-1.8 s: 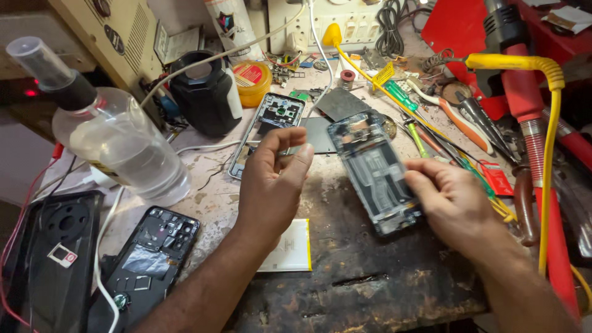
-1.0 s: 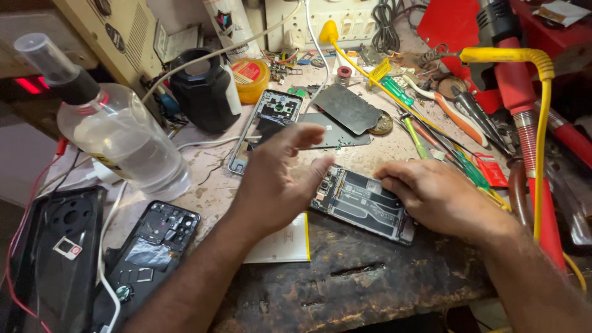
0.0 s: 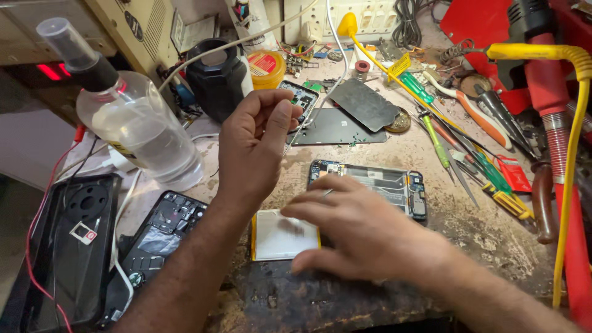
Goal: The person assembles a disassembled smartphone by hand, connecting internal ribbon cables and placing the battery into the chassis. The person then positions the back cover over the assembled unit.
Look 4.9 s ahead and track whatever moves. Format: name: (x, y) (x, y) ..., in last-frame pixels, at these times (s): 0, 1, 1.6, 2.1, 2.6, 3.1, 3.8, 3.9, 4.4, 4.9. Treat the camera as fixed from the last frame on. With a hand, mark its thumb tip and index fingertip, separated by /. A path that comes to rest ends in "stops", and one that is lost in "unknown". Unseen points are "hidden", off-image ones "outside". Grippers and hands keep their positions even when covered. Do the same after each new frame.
open smartphone chassis: (368, 188) (368, 188) (368, 188) (368, 188) (370, 186) (352, 171) stops
white battery with yellow edges: (282, 235) (357, 176) (357, 180) (369, 160) (444, 119) (386, 189) (372, 180) (371, 179) (367, 172) (368, 175)
left hand: (288, 103)/(291, 96) (329, 144)/(344, 145) (328, 148)/(342, 154) (333, 136)/(343, 128) (368, 204)/(365, 164) (343, 224)/(337, 225) (341, 227)/(341, 219) (338, 227)/(341, 216) (339, 222)/(344, 206) (337, 222)/(353, 198)
right hand: (297, 262)/(289, 212) (362, 172)/(355, 156) (361, 176)/(353, 156) (410, 159)/(371, 144) (449, 149)/(435, 95) (392, 215)/(381, 179) (374, 204)/(376, 174) (375, 205)/(379, 179) (386, 193)/(384, 180) (384, 197)/(390, 174)

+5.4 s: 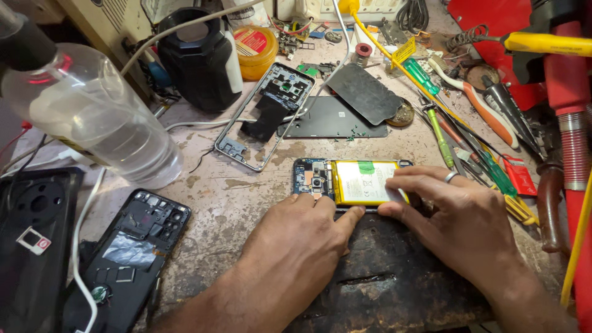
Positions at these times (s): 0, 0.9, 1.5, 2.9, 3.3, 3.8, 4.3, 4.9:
left hand: (331, 240)/(351, 210) (330, 237)/(351, 209) (328, 242)/(351, 211) (331, 236)/(355, 213) (348, 250)/(344, 237) (336, 208)/(327, 184) (336, 223)/(324, 182) (337, 223)/(342, 179)
right hand: (385, 209)/(395, 182) (387, 207)/(386, 184) (390, 211)/(374, 186) (387, 200)/(375, 174) (388, 202)/(375, 176) (383, 198)/(383, 188) (372, 213)/(364, 194) (397, 217)/(391, 194)

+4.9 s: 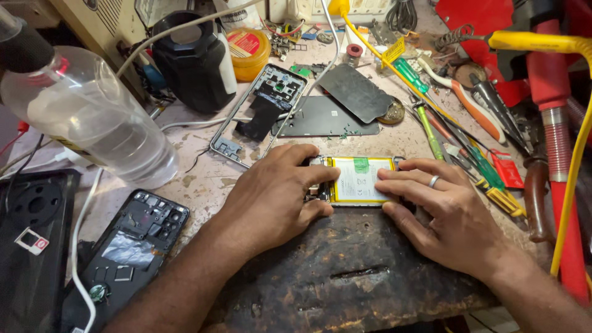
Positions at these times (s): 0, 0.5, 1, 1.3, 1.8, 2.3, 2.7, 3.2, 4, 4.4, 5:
open smartphone chassis: (350, 179) (359, 187) (366, 151) (356, 164) (359, 168) (361, 169) (369, 172) (363, 180) (362, 179) (368, 178) (368, 180)
white battery with yellow edges: (364, 179) (370, 185) (372, 166) (359, 176) (362, 178) (364, 181) (371, 186) (366, 194) (364, 190) (369, 192) (370, 194)
left hand: (331, 215)/(335, 172) (333, 217)/(329, 163) (353, 156)/(360, 143) (338, 156)/(350, 158) (340, 154)/(353, 159) (349, 164)/(355, 163) (344, 157)/(359, 163) (348, 158)/(359, 171) (346, 157)/(359, 160) (359, 171)/(364, 163) (353, 172)/(361, 166)
right hand: (389, 207)/(382, 185) (400, 194)/(396, 147) (388, 182)/(375, 153) (371, 188)/(356, 165) (413, 162)/(379, 163) (385, 182)/(362, 172) (408, 156)/(378, 165) (386, 166)/(368, 170) (405, 157)/(374, 169) (393, 161)/(370, 168) (397, 164)/(375, 170)

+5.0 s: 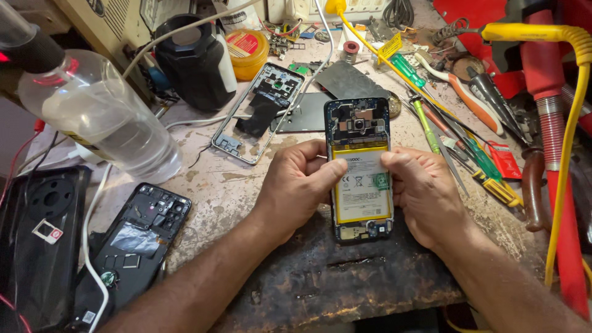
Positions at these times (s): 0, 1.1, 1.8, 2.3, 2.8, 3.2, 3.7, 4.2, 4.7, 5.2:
open smartphone chassis: (360, 170) (353, 162) (354, 151) (356, 154) (356, 146) (355, 142) (358, 143) (365, 134) (363, 135) (339, 173)
white battery with yellow edges: (362, 184) (354, 175) (353, 167) (357, 165) (357, 158) (355, 157) (359, 156) (366, 147) (363, 150) (343, 189)
left hand: (344, 162)/(352, 157) (338, 156)/(341, 123) (344, 165)/(340, 120) (334, 164)/(337, 117) (343, 163)/(340, 120) (343, 161)/(336, 118) (332, 151)/(342, 115) (337, 184)/(347, 114) (336, 167)/(348, 127) (339, 159)/(342, 143)
right hand: (388, 154)/(367, 162) (380, 156)/(357, 157) (372, 181)/(360, 145) (384, 179)/(359, 143) (382, 179)/(360, 136) (381, 187)/(365, 131) (381, 176)/(365, 133) (389, 167)/(374, 126) (382, 175)/(373, 125) (381, 183)/(351, 161)

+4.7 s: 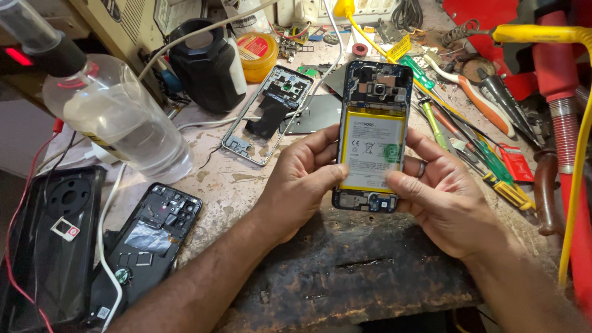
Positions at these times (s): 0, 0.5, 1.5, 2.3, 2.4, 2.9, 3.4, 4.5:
open smartphone chassis: (372, 137) (348, 174) (363, 173) (362, 169) (362, 167) (364, 168) (355, 180) (354, 197)
white battery with yellow edges: (372, 152) (352, 190) (363, 193) (360, 190) (361, 189) (366, 191) (356, 196) (359, 211)
left hand: (345, 168)/(357, 129) (349, 160)/(351, 145) (367, 177)/(371, 148) (362, 174)/(364, 147) (364, 174)/(363, 147) (367, 173)/(367, 146) (357, 173)/(361, 148) (349, 169)/(360, 167)
right hand: (391, 176)/(382, 127) (390, 185)/(360, 163) (389, 153)/(382, 138) (395, 148)/(384, 131) (391, 145)/(383, 125) (384, 140)/(382, 126) (386, 150)/(368, 140) (371, 162)/(362, 155)

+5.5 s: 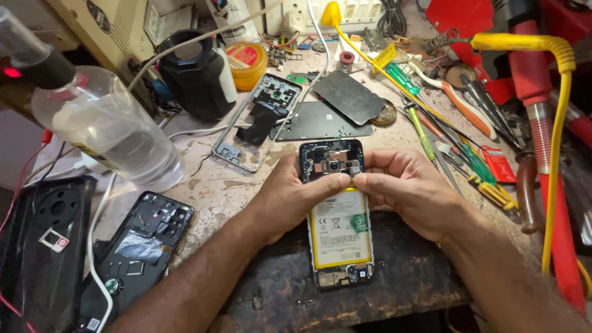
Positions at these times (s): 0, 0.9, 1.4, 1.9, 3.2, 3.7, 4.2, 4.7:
open smartphone chassis: (338, 214) (337, 195) (308, 156) (308, 155) (339, 189) (338, 194) stops
white battery with yellow edges: (340, 228) (343, 205) (321, 168) (321, 166) (351, 190) stops
silver phone back frame with black flap: (258, 122) (258, 122) (258, 122) (258, 122) (258, 122) (250, 117) (300, 94) (390, 127)
left hand: (344, 182)/(347, 177) (332, 163)/(334, 162) (293, 133)/(299, 132) (293, 133)/(298, 133) (307, 153)/(305, 145) (278, 159)/(231, 121) (312, 136)/(284, 115) (293, 129)/(287, 113)
right hand: (356, 180)/(342, 174) (375, 155)/(349, 152) (356, 189)/(333, 166) (366, 180)/(338, 161) (364, 227)/(350, 164) (365, 182)/(364, 144) (373, 165)/(367, 134) (379, 179)/(381, 110)

